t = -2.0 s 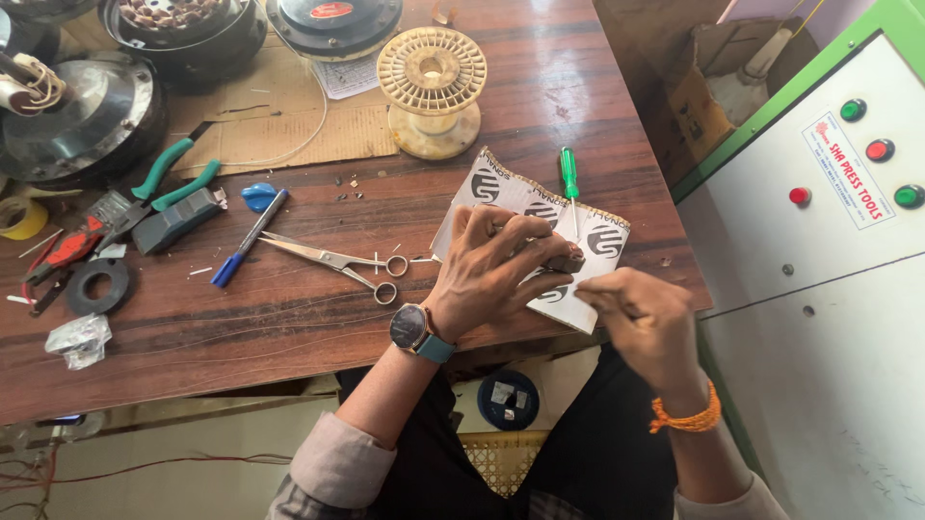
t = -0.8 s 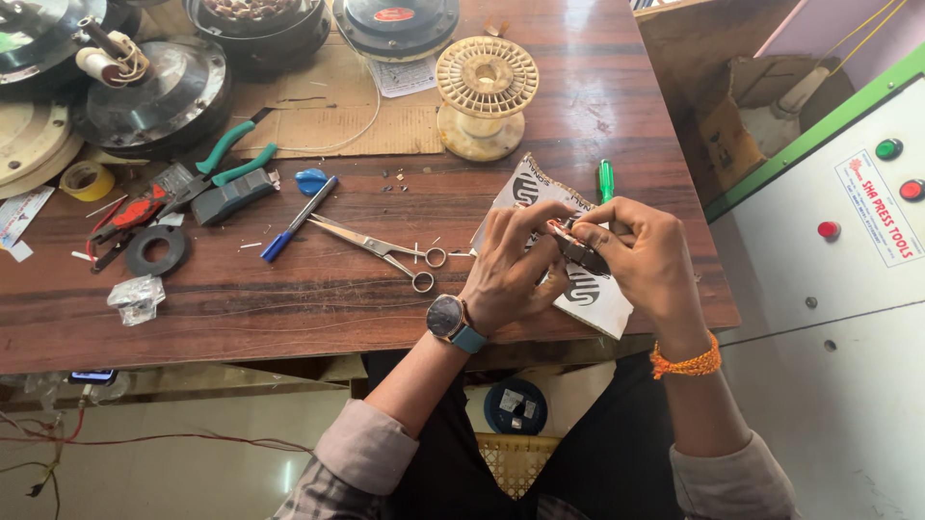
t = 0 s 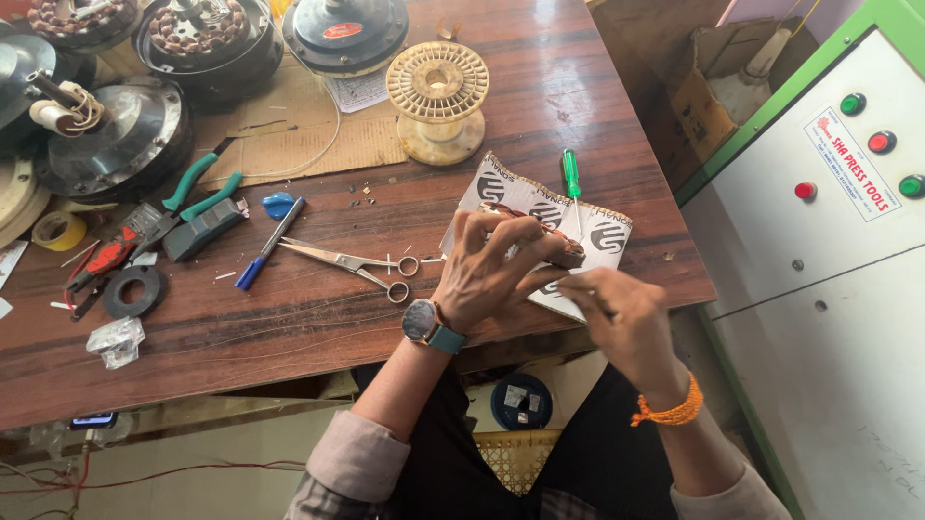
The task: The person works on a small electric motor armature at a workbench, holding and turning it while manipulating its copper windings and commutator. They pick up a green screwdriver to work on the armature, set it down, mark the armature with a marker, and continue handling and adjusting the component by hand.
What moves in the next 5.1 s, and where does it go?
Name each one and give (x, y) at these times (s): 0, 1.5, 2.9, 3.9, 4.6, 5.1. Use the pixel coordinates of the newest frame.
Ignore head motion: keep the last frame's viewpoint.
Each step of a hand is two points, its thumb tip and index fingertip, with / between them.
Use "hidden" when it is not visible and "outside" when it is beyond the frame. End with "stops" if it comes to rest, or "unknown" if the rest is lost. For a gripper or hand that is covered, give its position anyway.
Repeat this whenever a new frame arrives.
copper-wound motor armature: (543, 240) (550, 242) (550, 224) (556, 226) (560, 227) (564, 227)
left hand: (564, 286)/(564, 246) (552, 273)/(549, 247) (548, 268)/(557, 264) (554, 253)/(551, 214) (559, 275)/(584, 261) (563, 267)/(564, 260)
right hand: (561, 288)/(566, 279) (565, 217)/(567, 215) (562, 287)/(562, 277) (561, 193)/(560, 191) (565, 283)/(570, 274) (585, 300)/(579, 288)

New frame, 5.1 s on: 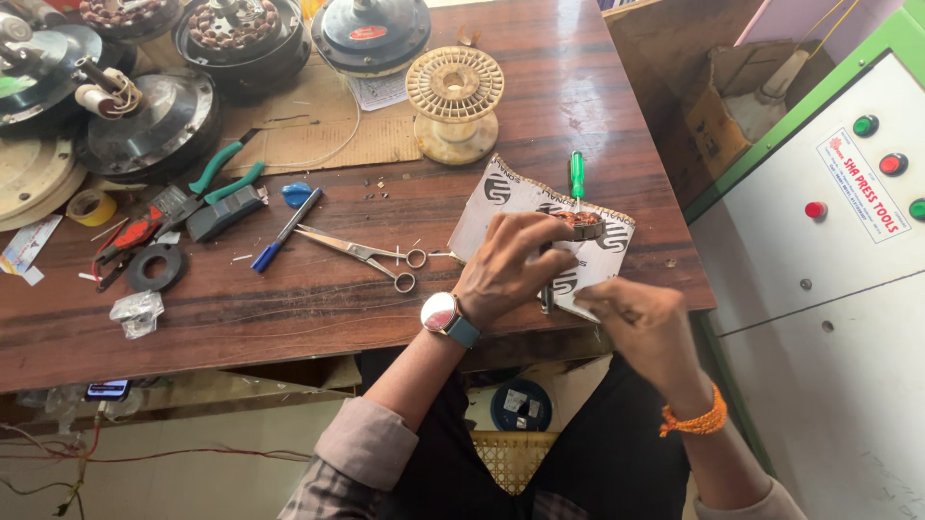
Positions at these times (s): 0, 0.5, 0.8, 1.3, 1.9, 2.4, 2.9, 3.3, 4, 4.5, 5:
left hand: (565, 265)/(565, 258) (555, 249)/(542, 248) (568, 260)/(573, 232) (566, 254)/(580, 224) (563, 257)/(549, 254) (559, 249)/(542, 251) (566, 251)/(573, 206) (560, 266)/(583, 237) (552, 252)/(537, 255) (567, 260)/(563, 234) (570, 281)/(581, 240)
right hand: (583, 298)/(578, 287) (562, 200)/(566, 197) (577, 190)/(581, 187) (594, 262)/(592, 252) (598, 286)/(592, 277) (561, 197)/(564, 195) (609, 239)/(608, 231) (571, 270)/(570, 260) (580, 235)/(589, 227) (574, 198)/(576, 196) (585, 264)/(586, 254)

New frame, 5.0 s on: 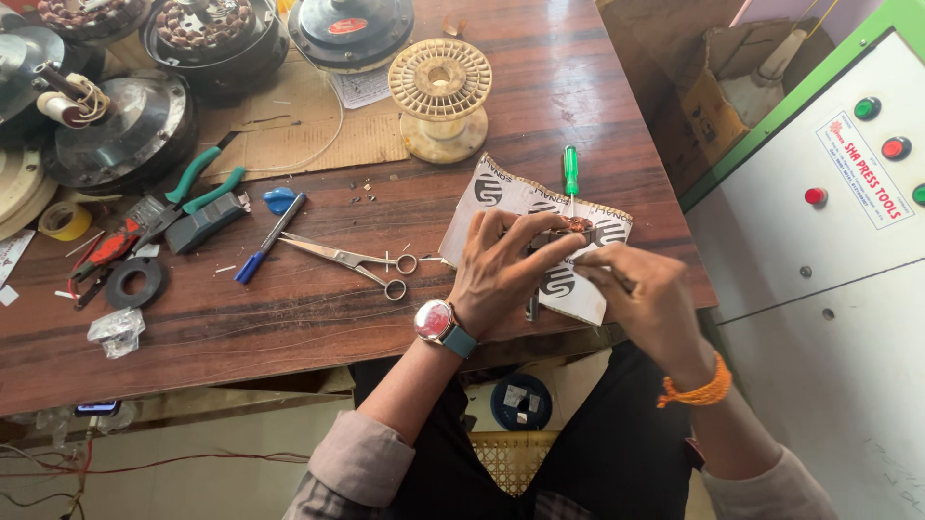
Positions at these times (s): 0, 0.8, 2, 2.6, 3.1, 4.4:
copper-wound motor armature: (558, 234) (549, 235) (557, 236) (568, 237) (563, 233) (580, 235)
grey marker pen: (277, 230) (277, 230) (277, 230) (277, 230) (277, 230) (339, 201)
blue marker cap: (249, 267) (249, 267) (249, 267) (249, 267) (249, 267) (309, 199)
left hand: (568, 285)/(578, 242) (552, 257)/(535, 259) (569, 290)/(585, 249) (563, 268)/(556, 262) (564, 272)/(577, 247) (557, 278)/(563, 262)
right hand: (583, 267)/(584, 256) (569, 236)/(578, 227) (562, 276)/(564, 267) (614, 295)/(609, 280) (551, 238)/(556, 226) (339, 221)/(328, 179)

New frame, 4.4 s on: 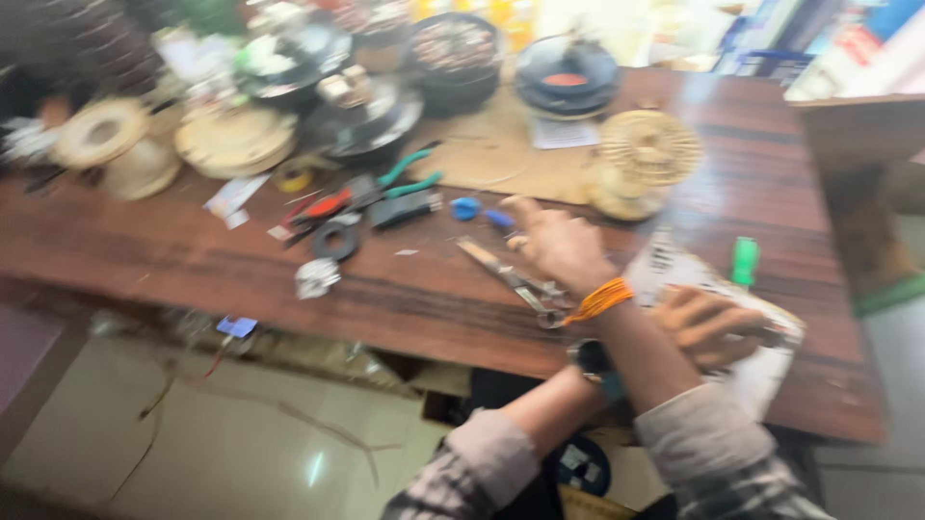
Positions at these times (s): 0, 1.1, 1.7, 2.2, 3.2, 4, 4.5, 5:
copper-wound motor armature: (744, 329) (712, 322) (743, 327) (751, 326) (716, 320) stops
grey marker pen: (517, 227) (829, 419) (919, 428) (914, 410) (854, 413) (847, 417) (846, 422) (853, 416)
left hand: (704, 363)/(716, 350) (710, 361)/(708, 359) (715, 369)/(737, 354) (719, 384)/(748, 350) (707, 359)/(710, 356) (711, 365)/(709, 359) (717, 369)/(713, 360) (717, 367)/(714, 358)
right hand: (513, 244)/(513, 205) (763, 376)/(778, 366) (890, 368)/(879, 363) (905, 412)/(893, 418) (785, 373)/(792, 356) (775, 374)/(785, 363) (777, 378)/(789, 365) (778, 371)/(785, 362)

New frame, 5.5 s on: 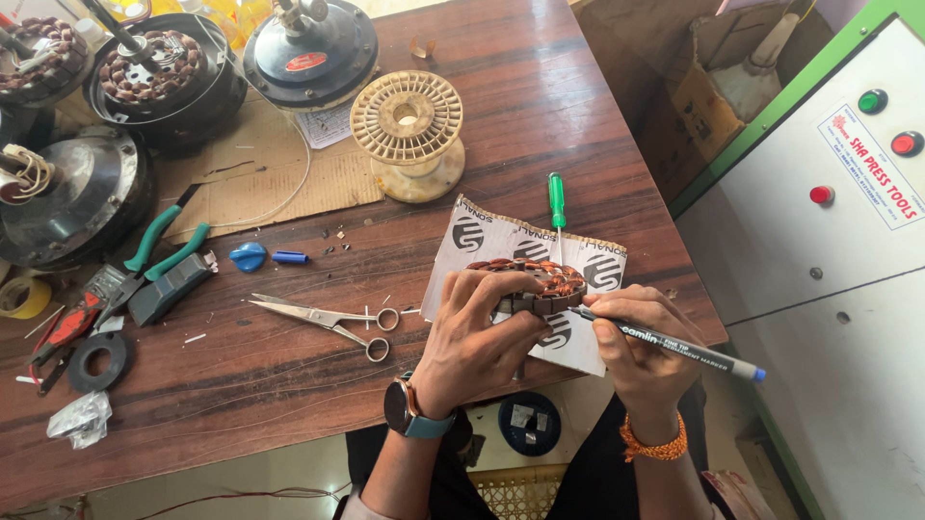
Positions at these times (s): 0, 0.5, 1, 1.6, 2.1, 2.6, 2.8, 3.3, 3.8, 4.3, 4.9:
copper-wound motor armature: (532, 286) (531, 286) (532, 285) (561, 278) (550, 280) (563, 276) (552, 282) (537, 297) (524, 298) (543, 291) (549, 290)
grey marker pen: (669, 342) (664, 341) (668, 337) (477, 331) (356, 328) (276, 345) stops
left hand: (546, 338)/(539, 330) (547, 338)/(538, 331) (549, 336)/(541, 329) (566, 322)/(565, 309) (544, 339)/(549, 297) (557, 321)/(556, 301) (552, 329)/(547, 306) (534, 338)/(528, 335) (517, 330)/(520, 324) (545, 331)/(537, 280) (545, 342)/(563, 330)
right hand: (596, 318)/(604, 305) (590, 320)/(603, 302) (593, 316)/(603, 299) (691, 254)/(681, 237) (392, 363)/(413, 323) (589, 267)/(600, 244) (596, 328)/(593, 300) (581, 361)/(577, 348) (537, 283)/(545, 273) (572, 259)/(577, 252) (553, 346)/(553, 333)

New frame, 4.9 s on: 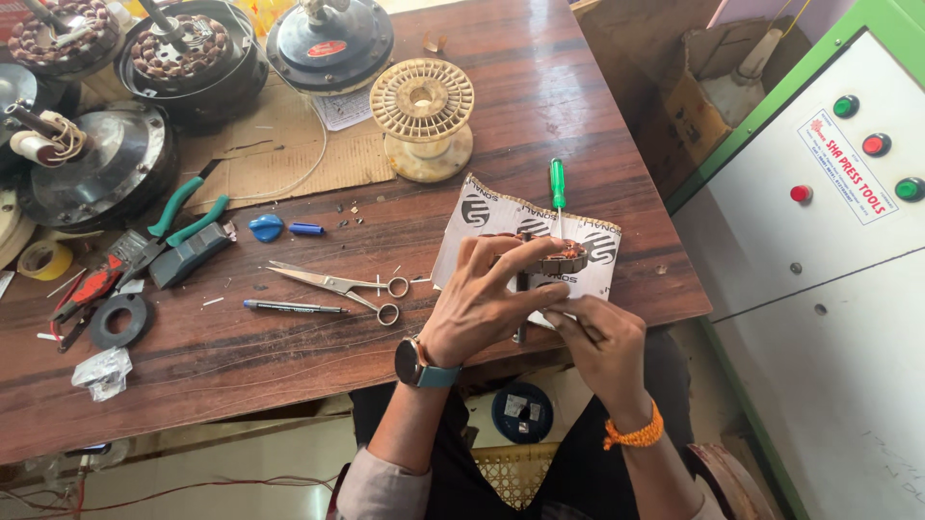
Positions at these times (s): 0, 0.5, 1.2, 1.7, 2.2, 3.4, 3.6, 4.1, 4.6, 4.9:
left hand: (545, 306)/(562, 292) (536, 282)/(520, 285) (553, 285)/(544, 229) (547, 298)/(571, 284) (538, 282)/(525, 281) (545, 299)/(569, 289) (554, 292)/(547, 286) (544, 281)/(532, 280) (547, 278)/(552, 250) (556, 312)/(564, 298)
right hand: (551, 313)/(551, 301) (566, 254)/(575, 245) (582, 234)/(584, 230) (554, 308)/(557, 297) (565, 247)/(574, 239) (567, 309)/(569, 297) (577, 311)/(579, 299) (551, 229)/(550, 226) (587, 288)/(584, 281) (562, 321)/(562, 313)

